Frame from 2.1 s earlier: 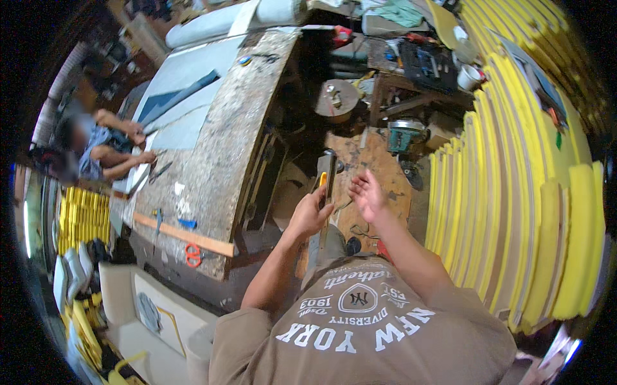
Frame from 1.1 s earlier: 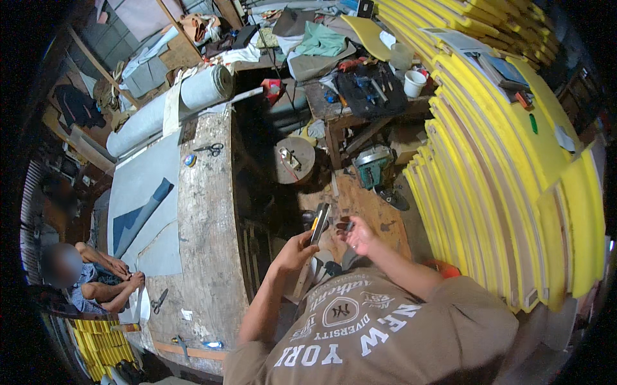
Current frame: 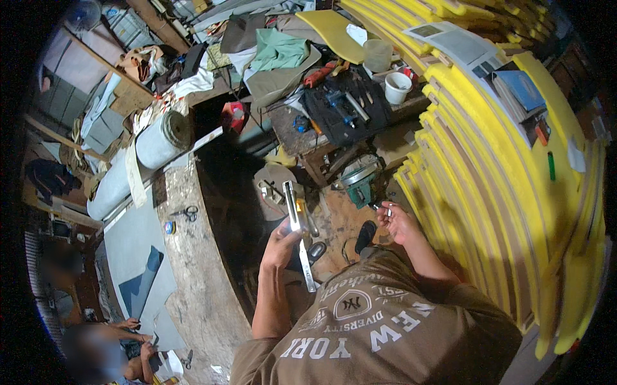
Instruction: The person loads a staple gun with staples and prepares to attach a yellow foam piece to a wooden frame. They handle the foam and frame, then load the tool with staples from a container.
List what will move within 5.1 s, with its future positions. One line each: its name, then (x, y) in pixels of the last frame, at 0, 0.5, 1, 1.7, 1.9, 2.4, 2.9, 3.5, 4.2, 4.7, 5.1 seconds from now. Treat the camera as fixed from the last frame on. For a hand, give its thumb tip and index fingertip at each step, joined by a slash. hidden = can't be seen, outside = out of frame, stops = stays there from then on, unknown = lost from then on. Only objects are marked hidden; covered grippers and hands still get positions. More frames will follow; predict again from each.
yellow and silver staple gun: (294, 211) (299, 178) (318, 132) (313, 95) (310, 92) (319, 91) (317, 92) (303, 87) (306, 92) (310, 94) (315, 87)
translucent plastic tub of staples: (377, 55) (377, 55) (377, 55) (377, 55) (377, 55) (377, 55) (377, 55) (371, 52) (355, 73) stops
short staple strip: (389, 212) (404, 194) hidden hidden hidden hidden hidden hidden hidden hidden hidden
left hand: (302, 232)/(304, 219) (303, 195)/(307, 187) (316, 145)/(320, 140) (304, 105)/(311, 102) (302, 102)/(308, 99) (312, 100)/(315, 102) (311, 98)/(315, 102) (298, 94)/(302, 94) (299, 100)/(306, 98) (303, 101)/(310, 101) (308, 94)/(315, 94)
right hand: (391, 206)/(385, 205) (405, 185)/(403, 187) (402, 168)/(402, 170) (376, 132)/(379, 132) (373, 126)/(376, 126) (376, 131)/(380, 131) (378, 76)/(389, 72) (372, 72)/(376, 70) (359, 97)/(364, 99) (365, 89)/(365, 91) (369, 76)/(371, 76)

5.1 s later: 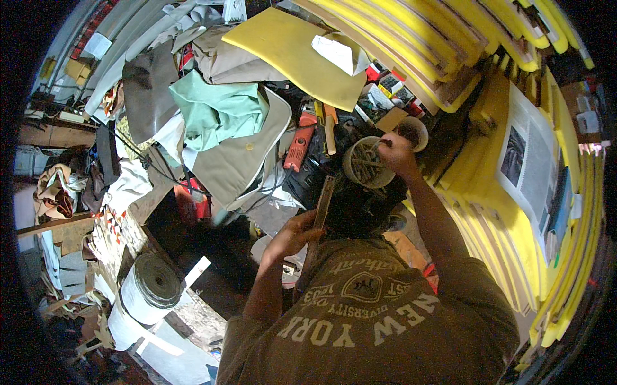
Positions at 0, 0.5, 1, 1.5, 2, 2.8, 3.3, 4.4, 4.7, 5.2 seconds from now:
yellow and silver staple gun: (323, 206) (338, 204) (339, 210) (339, 211) (342, 213) (345, 214) (342, 219) (333, 226) (327, 231) (327, 226)
short staple strip: (386, 142) (353, 182) (348, 188) (349, 188) (352, 194) (355, 197) (353, 206) (421, 179) hidden hidden
left hand: (323, 232)/(325, 214) (335, 235)/(343, 215) (338, 234)/(347, 216) (340, 236)/(348, 215) (337, 242)/(348, 222) (340, 243)/(350, 220) (337, 246)/(346, 225) (329, 253)/(332, 235) (323, 256)/(325, 240) (324, 253)/(326, 236)
right hand: (381, 146)/(382, 142) (359, 181)/(360, 177) (356, 185)/(358, 178) (358, 187)/(359, 180) (366, 186)/(364, 181) (369, 198)/(365, 187) (352, 216)/(358, 198) (427, 178)/(426, 173) (410, 187)/(412, 179) (368, 164)/(369, 158)

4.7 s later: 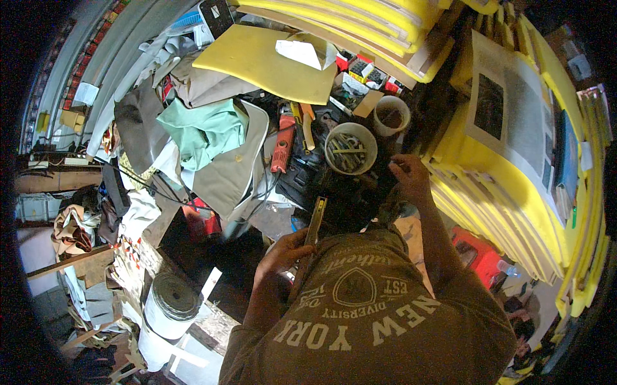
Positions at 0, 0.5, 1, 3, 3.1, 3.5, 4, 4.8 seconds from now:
yellow and silver staple gun: (315, 224) (316, 220) (310, 223) (318, 194) (318, 193) (320, 184) stops
long staple strip: hidden hidden hidden (340, 139) (337, 141) (328, 144) (327, 157) (327, 170)
left hand: (314, 250)/(317, 234) (315, 246)/(317, 230) (310, 248)/(312, 233) (321, 227)/(325, 207) (323, 225)/(326, 205) (328, 212)/(327, 196) (328, 210)/(327, 196) (329, 215)/(331, 198)
right hand: (395, 166)/(396, 158) (353, 152)/(354, 147) (348, 143)/(348, 143) (344, 138)/(343, 115) (341, 140)/(341, 111) (330, 145)/(335, 114) (326, 154)/(332, 123) (326, 170)/(331, 139)

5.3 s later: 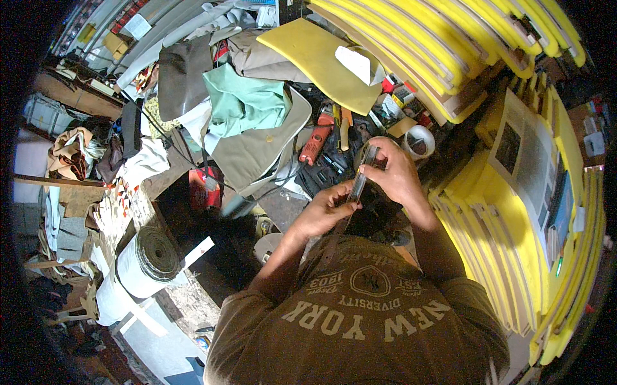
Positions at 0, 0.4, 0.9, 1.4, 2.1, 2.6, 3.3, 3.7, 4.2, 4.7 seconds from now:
yellow and silver staple gun: (359, 182) (360, 183) (361, 188) (362, 190) (360, 196) (362, 193) (362, 199) (337, 215) (317, 224) (319, 222)
long staple strip: (365, 169) (368, 173) (366, 180) (371, 178) (367, 188) (369, 183) (367, 192) (395, 147) (385, 158) hidden
left hand: (356, 209)/(364, 190) (356, 211)/(366, 188) (353, 218)/(365, 194) (350, 223)/(363, 197) (352, 225)/(365, 200) (351, 225)/(363, 198) (348, 229)/(362, 204) (325, 240)/(333, 220) (312, 245)/(317, 228) (313, 244)/(318, 228)
right hand: (365, 169)/(375, 146) (374, 158)/(378, 144) (380, 157)/(380, 152) (389, 159)/(390, 152) (385, 174)/(382, 170) (388, 168)/(385, 165) (386, 174)/(383, 171) (419, 148)/(418, 144) (402, 161)/(402, 159) (398, 190)/(400, 185)

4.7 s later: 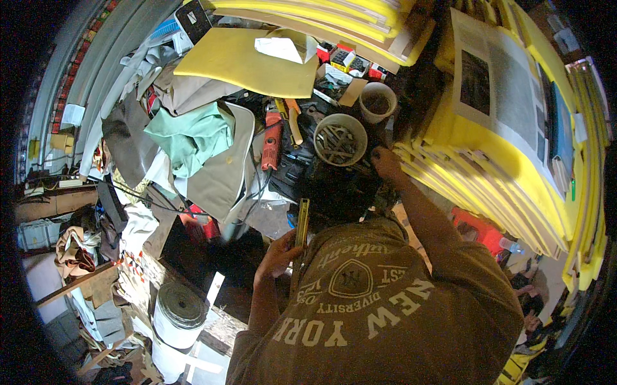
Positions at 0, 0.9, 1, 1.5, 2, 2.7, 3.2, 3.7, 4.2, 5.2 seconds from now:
yellow and silver staple gun: (302, 226) (302, 223) (303, 217) (320, 184) (323, 177) (321, 179) (319, 145) (330, 145) (348, 152) (365, 184)
short staple strip: hidden hidden hidden (329, 163) (327, 167) (323, 176) (318, 140) (328, 140) hidden hidden
left hand: (304, 250)/(304, 231) (305, 250)/(304, 229) (305, 246)/(305, 223) (325, 218)/(326, 197) (329, 211)/(331, 191) (326, 213)/(328, 187) (330, 175)/(329, 155) (343, 178)/(332, 143) (359, 189)/(352, 156) (349, 211)/(359, 179)
right hand: (374, 157)/(375, 151) (373, 158)/(376, 149) (376, 153)/(379, 147) (333, 167)/(335, 156) (331, 173)/(333, 165) (340, 181)/(341, 158) (342, 258)/(341, 208) (350, 237)/(363, 188) (356, 234)/(368, 178) (352, 231)/(364, 181)

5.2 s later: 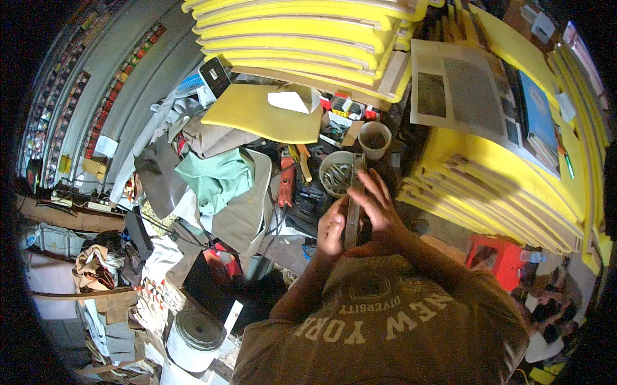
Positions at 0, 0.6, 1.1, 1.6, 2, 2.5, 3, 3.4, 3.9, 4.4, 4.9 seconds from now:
yellow and silver staple gun: (355, 197) (354, 219) (356, 214) (368, 225) (371, 222) (376, 222) (371, 214) (338, 220) (304, 254) (310, 246) (305, 243)
left hand: (340, 217)/(352, 196) (343, 245)/(346, 216) (341, 236)/(347, 209) (366, 253)/(361, 222) (364, 250)/(363, 223) (371, 250)/(366, 221) (368, 229)/(374, 221) (341, 236)/(342, 236) (311, 264)/(312, 268) (316, 254)/(317, 258) (311, 250)/(313, 254)
right hand: (349, 240)/(353, 195) (347, 254)/(343, 213) (379, 190)/(372, 184) (376, 193)/(368, 195) (376, 191)/(375, 191) (383, 189)/(382, 190) (371, 182)/(370, 181) (367, 173)/(366, 173) (389, 131)/(392, 133) (380, 113)/(382, 111) (361, 100)/(360, 94)

